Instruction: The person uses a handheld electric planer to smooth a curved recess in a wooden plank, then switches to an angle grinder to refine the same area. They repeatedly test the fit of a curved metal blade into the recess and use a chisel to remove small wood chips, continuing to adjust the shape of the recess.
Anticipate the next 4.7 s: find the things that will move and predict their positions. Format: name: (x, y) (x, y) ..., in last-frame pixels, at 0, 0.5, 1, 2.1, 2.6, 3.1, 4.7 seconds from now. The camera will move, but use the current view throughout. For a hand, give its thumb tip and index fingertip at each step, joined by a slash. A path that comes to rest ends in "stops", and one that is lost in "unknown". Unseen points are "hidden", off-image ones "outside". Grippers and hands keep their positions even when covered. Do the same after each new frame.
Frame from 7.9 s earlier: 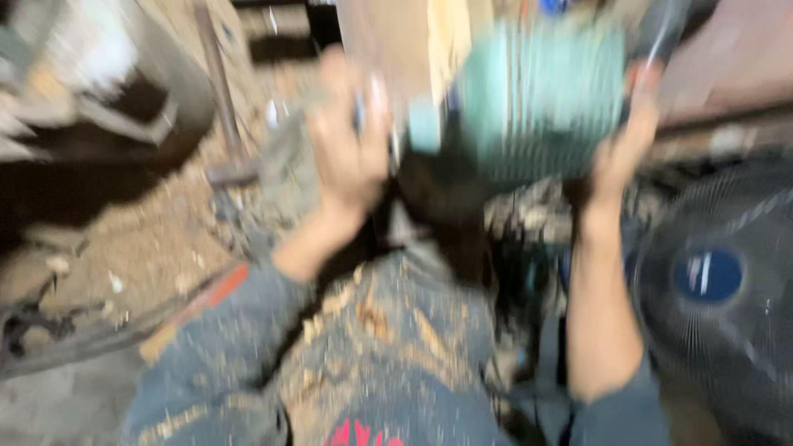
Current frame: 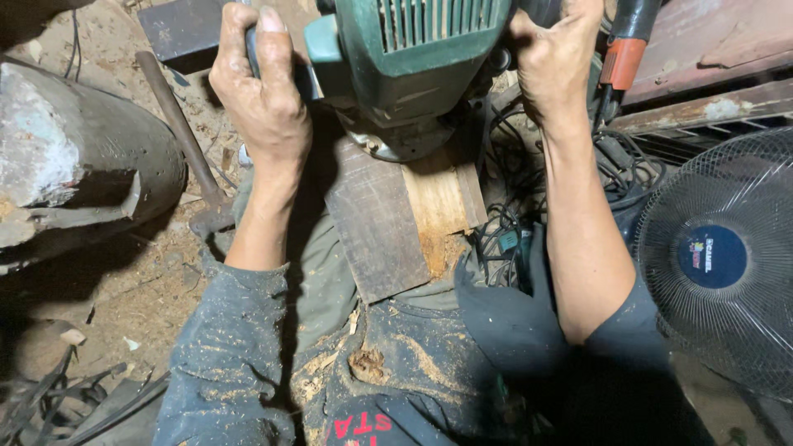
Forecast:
green electric wood router: (409, 62) (421, 88) (478, 179) hidden hidden (500, 216) (739, 125)
left hand: (265, 18)/(279, 37) (275, 58)/(286, 87) (322, 166)/(326, 179) unknown
right hand: (517, 21)/outside (519, 39)/(536, 7) (559, 136)/(560, 129) unknown

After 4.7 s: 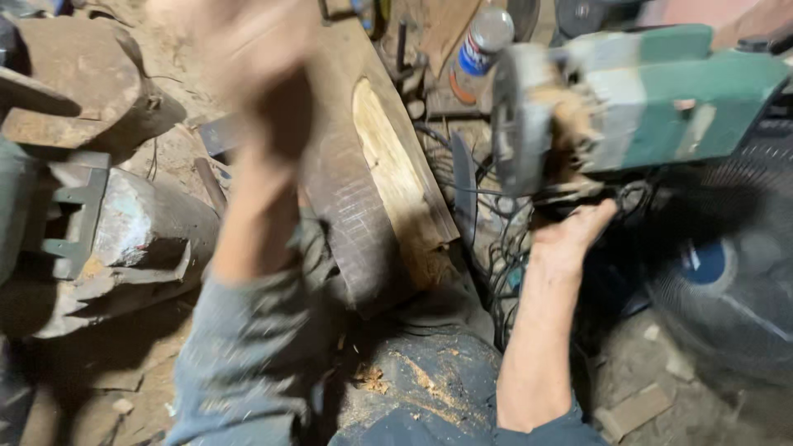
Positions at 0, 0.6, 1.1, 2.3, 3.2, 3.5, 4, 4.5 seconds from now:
green electric wood router: (632, 109) (521, 211) (511, 232) (511, 238) (511, 229) (503, 228) (512, 225) (488, 219)
right hand: (615, 172)/(592, 137) (525, 250)/(518, 246) (516, 274)/(507, 272) (520, 270)/(512, 271) (517, 254)/(509, 248) (508, 260)/(499, 255) (511, 259)/(489, 265) (499, 256)/(492, 254)

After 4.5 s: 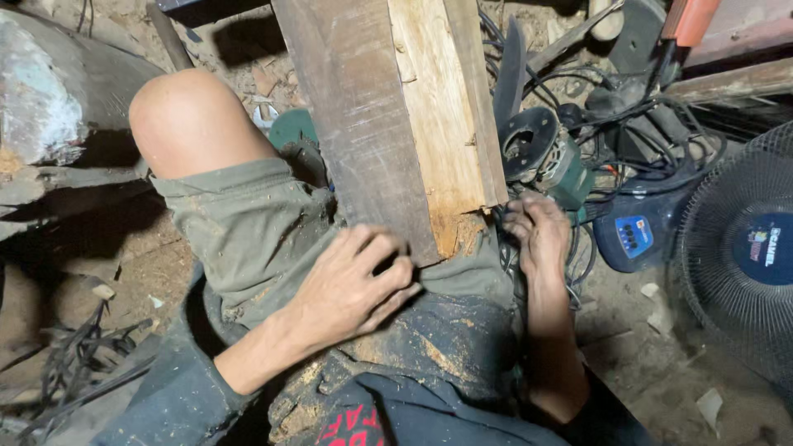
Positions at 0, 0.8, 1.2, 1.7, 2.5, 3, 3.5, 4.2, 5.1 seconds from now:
curved steel knife blade: (509, 77) (509, 77) (507, 42) (521, 20) outside (432, 162) (459, 192) (442, 148) (448, 203)
left hand: (418, 297)/(407, 279) (391, 187)/(379, 184) (388, 162)/(374, 163) (408, 196)/(405, 171) (452, 232)/(448, 179) (453, 177)/(449, 153) (439, 241)/(433, 221) (441, 191)/(427, 147) (352, 77)/(327, 33)
right hand: (530, 201)/(522, 194) (534, 64)/(544, 52) (502, 64)/(537, 37) (497, 63)/(499, 56) outside (528, 194)/(586, 86) (500, 295)/(494, 288) (476, 258)/(471, 257) (483, 330)/(476, 351)

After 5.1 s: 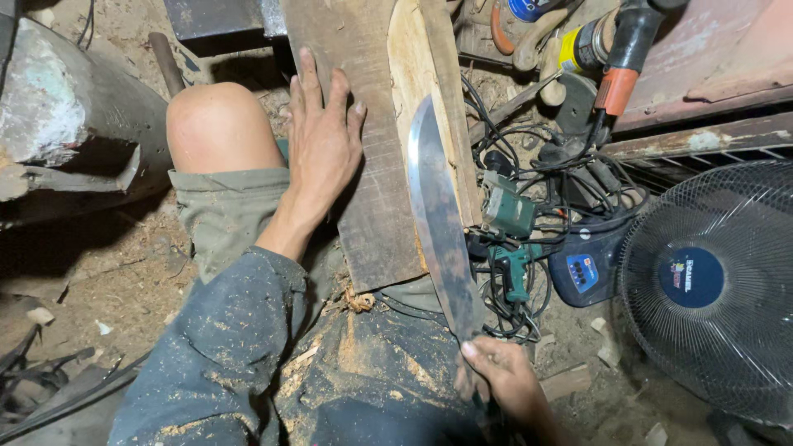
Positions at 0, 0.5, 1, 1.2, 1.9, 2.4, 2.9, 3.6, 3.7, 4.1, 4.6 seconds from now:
curved steel knife blade: (439, 217) (423, 123) (427, 122) (426, 121) (435, 160) (437, 108) (445, 107) (443, 112) (443, 88) (446, 126) (454, 87)
left hand: (358, 107)/(340, 70) (360, 107)/(341, 68) (363, 108)/(343, 70) (362, 106)/(342, 68) (451, 232)/(448, 179) (462, 159)/(460, 119) (505, 118)/(481, 118) (510, 87)/(481, 86) (502, 91)/(470, 102) (505, 138)/(464, 140) (517, 78)/(476, 98)
right hand: (466, 342)/(460, 364) (450, 243)/(441, 260) (454, 240)/(444, 258) (454, 242)/(444, 258) (464, 286)/(452, 307) (467, 227)/(447, 241) (462, 191)/(458, 199) (458, 185)/(456, 194) (464, 184)/(463, 185) (476, 215)/(463, 237) (476, 178)/(472, 190)

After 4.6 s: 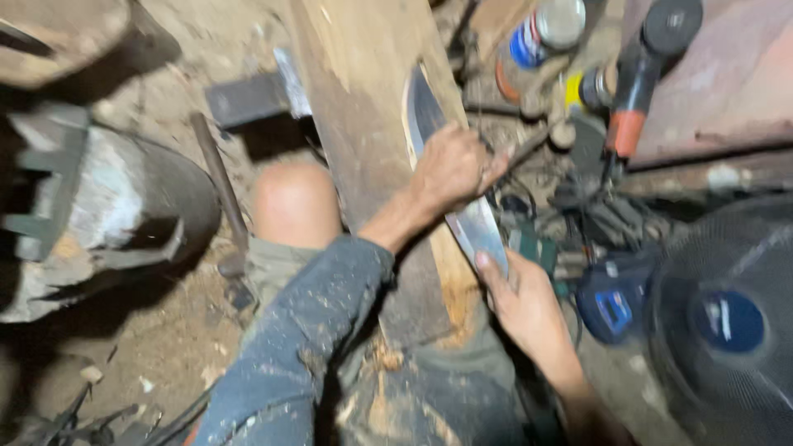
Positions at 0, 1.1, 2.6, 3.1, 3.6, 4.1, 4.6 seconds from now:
curved steel knife blade: (454, 173) (412, 202) (412, 191) (429, 186) (438, 186) (444, 176) (440, 188)
left hand: (511, 162)/(475, 178) (391, 69)/(384, 67) (369, 84)/(364, 71) (486, 262)/(467, 240) (509, 230)/(459, 220) (509, 186)/(486, 196) (514, 220)/(468, 218)
right hand: (482, 259)/(480, 265) (436, 295)/(430, 311) (448, 297)/(431, 298) (463, 287)/(448, 283) (460, 278)/(455, 290) (471, 261)/(476, 270) (473, 280)/(464, 296)

